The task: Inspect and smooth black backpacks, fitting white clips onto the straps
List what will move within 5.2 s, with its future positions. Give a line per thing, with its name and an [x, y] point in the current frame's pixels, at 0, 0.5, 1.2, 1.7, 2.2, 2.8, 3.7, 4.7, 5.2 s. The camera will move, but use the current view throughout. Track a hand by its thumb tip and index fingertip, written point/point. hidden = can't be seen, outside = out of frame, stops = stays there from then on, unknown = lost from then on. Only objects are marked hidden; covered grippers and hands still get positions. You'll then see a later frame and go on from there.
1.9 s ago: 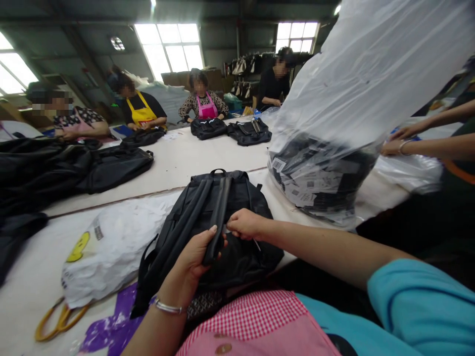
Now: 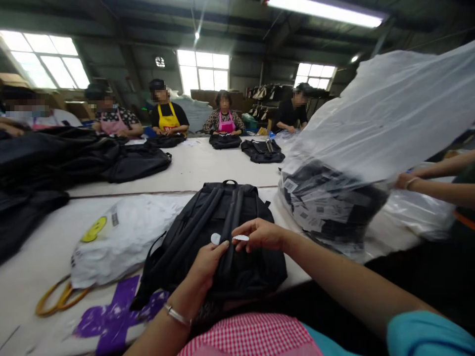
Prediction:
black backpack: [223, 237] [219, 237] [217, 238] [218, 222] [216, 224] [220, 236] stops
white strap clip: [229, 238] [225, 243] [222, 246] [222, 242] [221, 239] [228, 240] [230, 241] [231, 241] [235, 233]
left hand: [231, 242]/[231, 247] [234, 245]/[235, 247] [233, 246]/[236, 250] [232, 247]/[231, 249] [233, 246]/[231, 251] [233, 251]/[237, 249] [232, 238]/[231, 256] [236, 238]/[232, 254] [236, 231]/[238, 242]
right hand: [244, 245]/[234, 237] [229, 242]/[223, 238] [226, 245]/[222, 246] [218, 244]/[219, 242] [217, 236]/[228, 232] [232, 245]/[236, 243] [238, 238]/[244, 248] [238, 242]/[250, 250] [242, 231]/[248, 243]

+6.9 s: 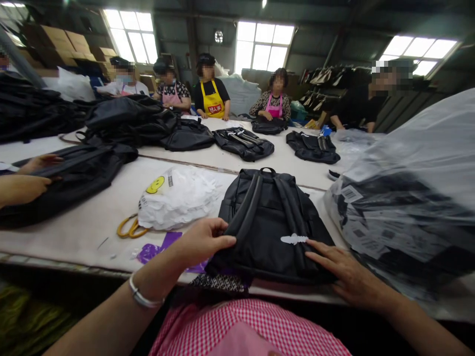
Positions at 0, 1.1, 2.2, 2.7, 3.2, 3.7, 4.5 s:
left hand: [236, 239]/[231, 239] [248, 162]/[242, 167] [257, 158]/[250, 162] [223, 208]/[225, 216] [231, 164]/[232, 178] unknown
right hand: [342, 279]/[308, 254] [229, 225]/[233, 235] [234, 211]/[240, 211] [243, 220]/[239, 210] [221, 214]/[222, 214] [232, 209]/[228, 206] [243, 213]/[242, 192]

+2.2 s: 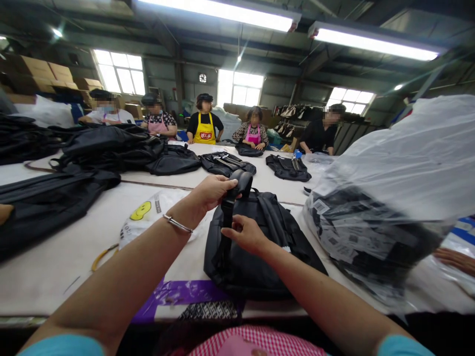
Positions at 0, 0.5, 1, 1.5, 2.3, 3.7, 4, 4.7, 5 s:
black backpack: [260, 243] [258, 242] [258, 241] [258, 242] [257, 239] [259, 238] [255, 241] [253, 229] [250, 238]
left hand: [242, 181]/[236, 185] [214, 228]/[216, 236] [220, 188]/[222, 199] unknown
right hand: [224, 230]/[230, 230] [233, 240]/[228, 231] [212, 234]/[213, 234] [222, 229]/[218, 227] [232, 233]/[230, 212] [234, 229]/[228, 224] [233, 229]/[228, 223] [229, 231]/[226, 225] [230, 235]/[221, 225]

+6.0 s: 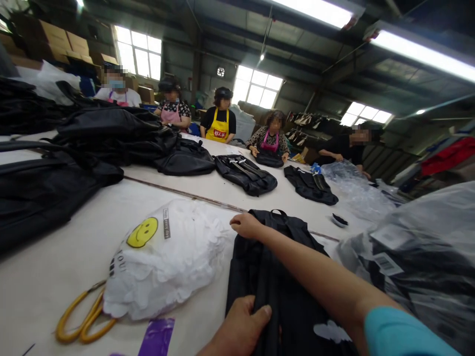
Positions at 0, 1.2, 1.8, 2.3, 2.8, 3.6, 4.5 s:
black backpack: [289, 292] [296, 305] [303, 308] [294, 275] [300, 295] [312, 313] [309, 316]
white strap clip: hidden [293, 286] [283, 315] [274, 301] [265, 288] [262, 299] [268, 303]
left hand: [274, 306]/[276, 319] [270, 302]/[271, 310] [272, 306]/[276, 315] unknown
right hand: [235, 227]/[230, 228] [285, 272]/[272, 262] [292, 322]/[281, 298] [274, 299]/[275, 297] [274, 297]/[280, 293] [284, 313]/[287, 319] [272, 306]/[269, 308]

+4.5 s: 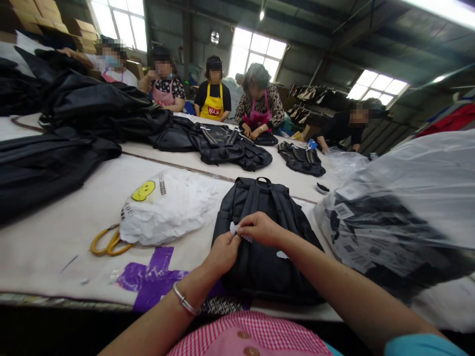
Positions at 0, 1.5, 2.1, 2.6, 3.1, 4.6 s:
black backpack: [266, 237] [264, 237] [266, 238] [268, 235] [269, 235] [277, 236]
white strap clip: [237, 231] [242, 239] [247, 237] [248, 236] [248, 235] [252, 235]
left hand: [242, 234]/[246, 241] [239, 238]/[244, 249] [241, 238]/[244, 249] [246, 240]/[246, 242] [239, 227]/[238, 241] [251, 256]/[248, 256]
right hand: [239, 232]/[238, 234] [238, 233]/[238, 239] [246, 221]/[249, 228] [249, 235]/[251, 245] [253, 235]/[258, 247] [253, 232]/[254, 245]

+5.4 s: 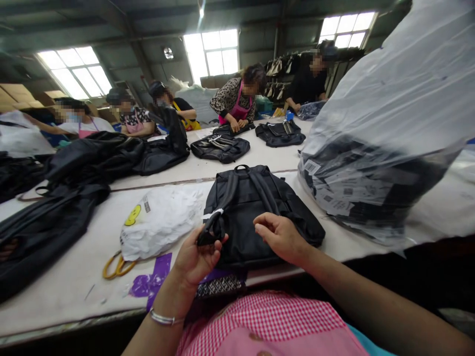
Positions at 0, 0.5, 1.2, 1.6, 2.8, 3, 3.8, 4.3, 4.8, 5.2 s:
left hand: [206, 229]/[215, 234] [209, 230]/[217, 229] [218, 237]/[218, 231] [226, 236]/[217, 225] [215, 235]/[216, 236] [212, 232]/[215, 236] [219, 235]/[216, 238] [223, 231]/[223, 225] [250, 236]/[253, 232] [234, 242]/[230, 227]
right hand: [257, 226]/[253, 228] [221, 218]/[226, 218] [226, 218]/[228, 226] [214, 221]/[215, 222] [241, 224]/[239, 223] [261, 222]/[257, 223] [284, 228]/[282, 233] [289, 228]/[288, 220] [290, 228]/[289, 219] [295, 219]/[295, 224]

